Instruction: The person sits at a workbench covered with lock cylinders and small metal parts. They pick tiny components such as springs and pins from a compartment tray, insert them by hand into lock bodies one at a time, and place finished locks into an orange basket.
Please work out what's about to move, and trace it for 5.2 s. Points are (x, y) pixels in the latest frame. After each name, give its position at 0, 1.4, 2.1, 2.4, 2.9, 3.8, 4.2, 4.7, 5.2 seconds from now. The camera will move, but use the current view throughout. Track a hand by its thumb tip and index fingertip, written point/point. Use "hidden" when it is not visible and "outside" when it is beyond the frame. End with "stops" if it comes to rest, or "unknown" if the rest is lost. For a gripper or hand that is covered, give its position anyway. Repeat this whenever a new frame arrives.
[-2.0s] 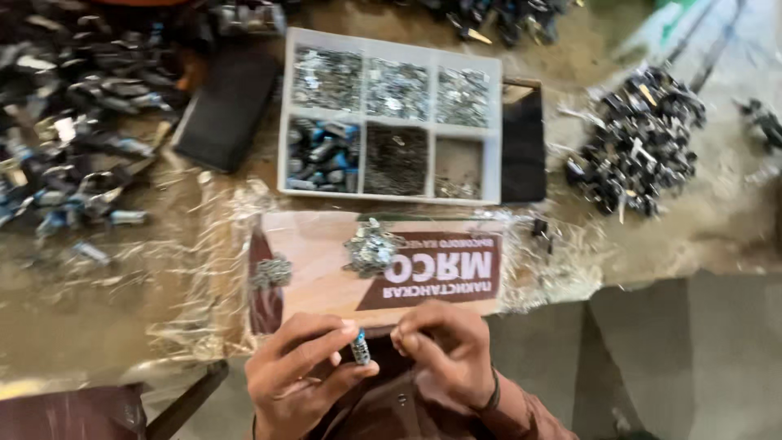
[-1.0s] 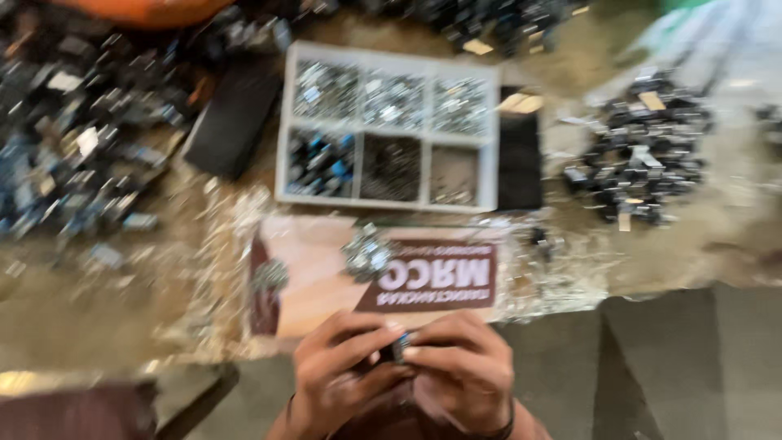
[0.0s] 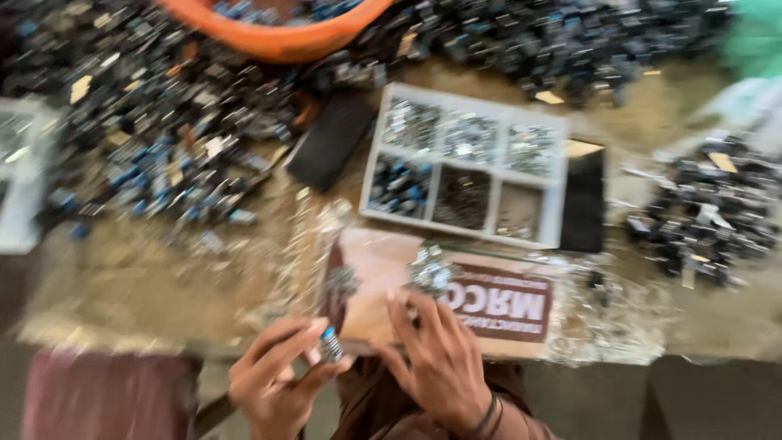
blue-capped lock cylinder: (331, 345) (452, 364) (424, 342) (393, 332) (435, 348) (481, 352) (505, 362) (497, 339) (493, 346)
black-headed keys on a ring: (598, 285) (598, 285) (598, 285) (598, 285) (598, 285) (598, 285) (598, 285) (586, 339) (531, 347)
left hand: (345, 364)/(318, 333) (451, 379)/(448, 341) (432, 364)/(418, 322) (404, 350)/(386, 314) (441, 368)/(430, 327) (483, 375)/(478, 334) (484, 367)/(499, 346) (491, 345)/(494, 323) (485, 352)/(488, 337)
right hand: (381, 348)/(393, 299) (465, 380)/(464, 360) (476, 335)/(501, 303) (431, 335)/(452, 288) (475, 381)/(476, 371) (504, 373)/(525, 336) (512, 395)/(510, 361) (571, 344)/(577, 328) (518, 350)/(523, 338)

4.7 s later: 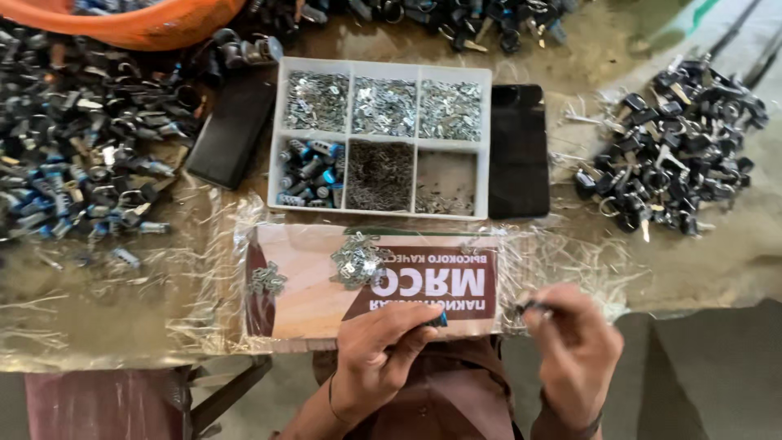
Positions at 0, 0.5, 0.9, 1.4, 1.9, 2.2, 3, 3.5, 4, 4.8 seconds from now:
blue-capped lock cylinder: (437, 320) (434, 328) (412, 330) (378, 316) (394, 318) (392, 316) (399, 319) (394, 317) (400, 328) (406, 342)
black-headed keys on a ring: (533, 309) (471, 326) (447, 336) (512, 325) (466, 327) (457, 333) (422, 346) (473, 337) (447, 334) (421, 340)
left hand: (434, 327)/(432, 305) (427, 334)/(427, 319) (403, 337)/(409, 326) (373, 324)/(374, 311) (392, 333)/(392, 312) (392, 328)/(386, 307) (401, 336)/(391, 321) (394, 329)/(387, 304) (395, 334)/(392, 319) (398, 345)/(394, 335)
right hand: (525, 313)/(531, 296) (468, 326)/(470, 314) (445, 342)/(451, 323) (506, 330)/(515, 309) (465, 333)/(470, 316) (456, 337)/(465, 319) (424, 353)/(442, 353) (477, 338)/(491, 323) (450, 340)/(454, 321) (421, 344)/(422, 326)

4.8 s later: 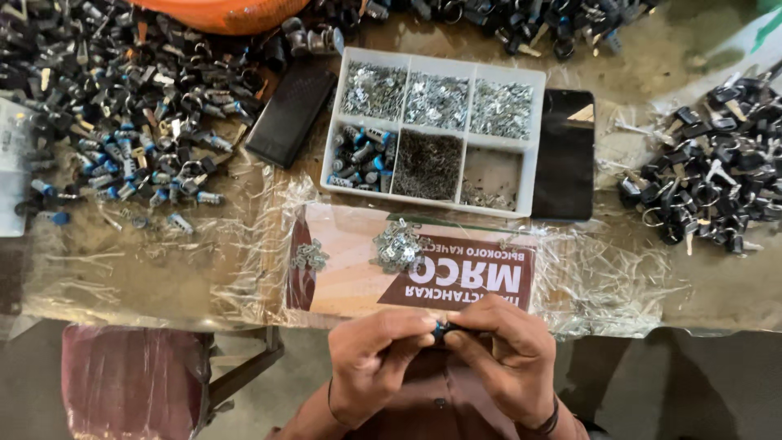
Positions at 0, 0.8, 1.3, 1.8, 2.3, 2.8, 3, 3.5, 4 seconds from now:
black-headed keys on a ring: hidden hidden hidden (703, 256) (574, 230) (597, 238) stops
blue-capped lock cylinder: hidden hidden hidden hidden (362, 148) (502, 268) (464, 258) (415, 190) (416, 169)
left hand: (429, 334)/(426, 323) (388, 305)/(369, 278) (387, 297)/(378, 268) (348, 163)/(356, 147) (370, 157)/(363, 140) (496, 294)/(505, 251) (467, 271)/(473, 229) (421, 210)/(410, 165) (416, 190)/(410, 150)
right hand: (450, 336)/(453, 318) (544, 221)/(567, 169) (641, 136)/(646, 131) (694, 263)/(693, 250) (563, 243)/(572, 230) (511, 280)/(510, 256) (477, 264)/(469, 247) (453, 211)/(448, 193) (446, 166)/(446, 156)

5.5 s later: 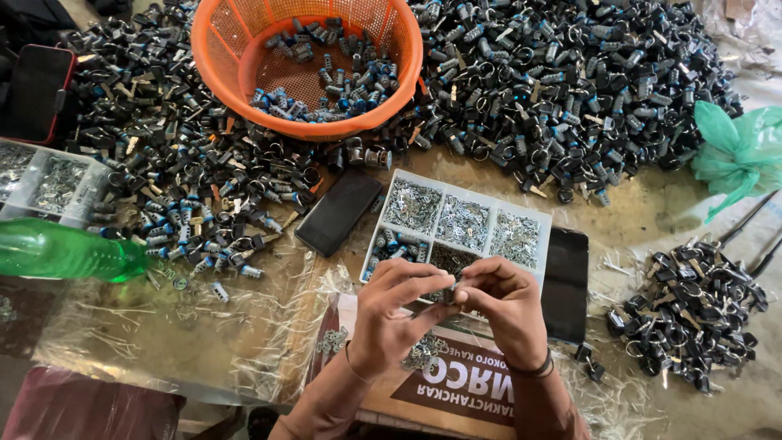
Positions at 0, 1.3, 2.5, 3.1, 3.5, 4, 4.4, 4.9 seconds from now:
blue-capped lock cylinder: (447, 292) (434, 282) (439, 286) (437, 287) (435, 281) stops
left hand: (452, 306)/(448, 280) (440, 292)/(439, 263) (440, 298)/(442, 267) (437, 297)/(443, 270) (435, 295)/(436, 265) stops
right hand: (463, 290)/(467, 275) (450, 278)/(451, 277) (458, 283)/(457, 285) (450, 290)/(453, 282) (451, 269)/(454, 264) (445, 270)/(446, 260) (457, 269)/(453, 261) (463, 276)/(459, 270)

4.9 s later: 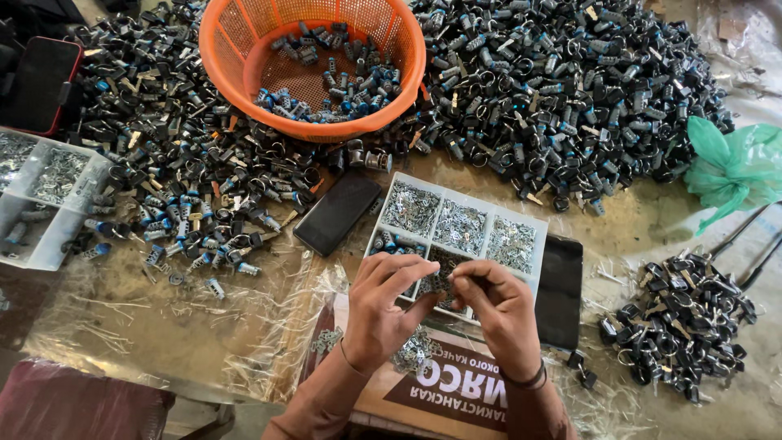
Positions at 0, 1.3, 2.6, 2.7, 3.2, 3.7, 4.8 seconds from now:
right hand: (459, 280)/(455, 274) (456, 267)/(461, 264) (450, 286)/(447, 280) (450, 287)/(446, 280) (461, 280)/(465, 271) (458, 270)/(461, 267) (433, 300)/(444, 286)

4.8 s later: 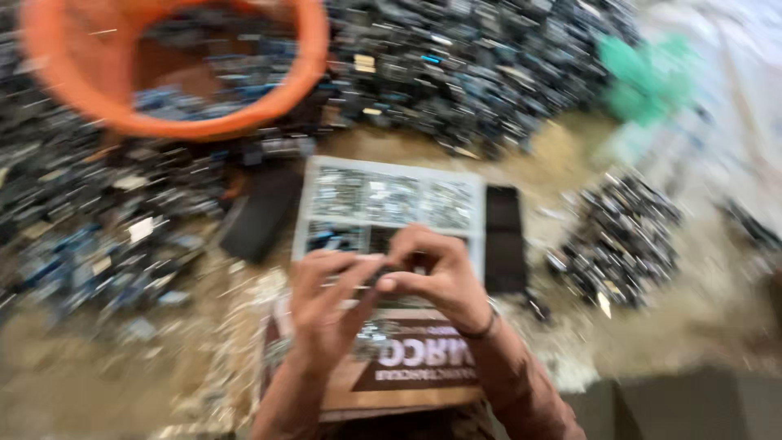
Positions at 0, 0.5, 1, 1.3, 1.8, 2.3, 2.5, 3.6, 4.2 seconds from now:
blue-capped lock cylinder: (380, 275) (363, 309) (164, 425) (221, 426) (308, 409) (392, 430) (416, 438) (373, 415) (397, 416)
left hand: (380, 286)/(375, 257) (374, 327)/(357, 285) (217, 423)/(148, 406) (255, 432)/(201, 408) (327, 423)/(296, 394) outside/(390, 406) outside/(418, 420) (383, 432)/(366, 401) (406, 433)/(392, 402)
right hand: (383, 280)/(392, 262) (402, 324)/(402, 304) (336, 415)/(332, 383) (323, 402)/(330, 339) (350, 409)/(352, 364) outside outside/(443, 435) (407, 369)/(412, 337) (390, 394)/(405, 332)

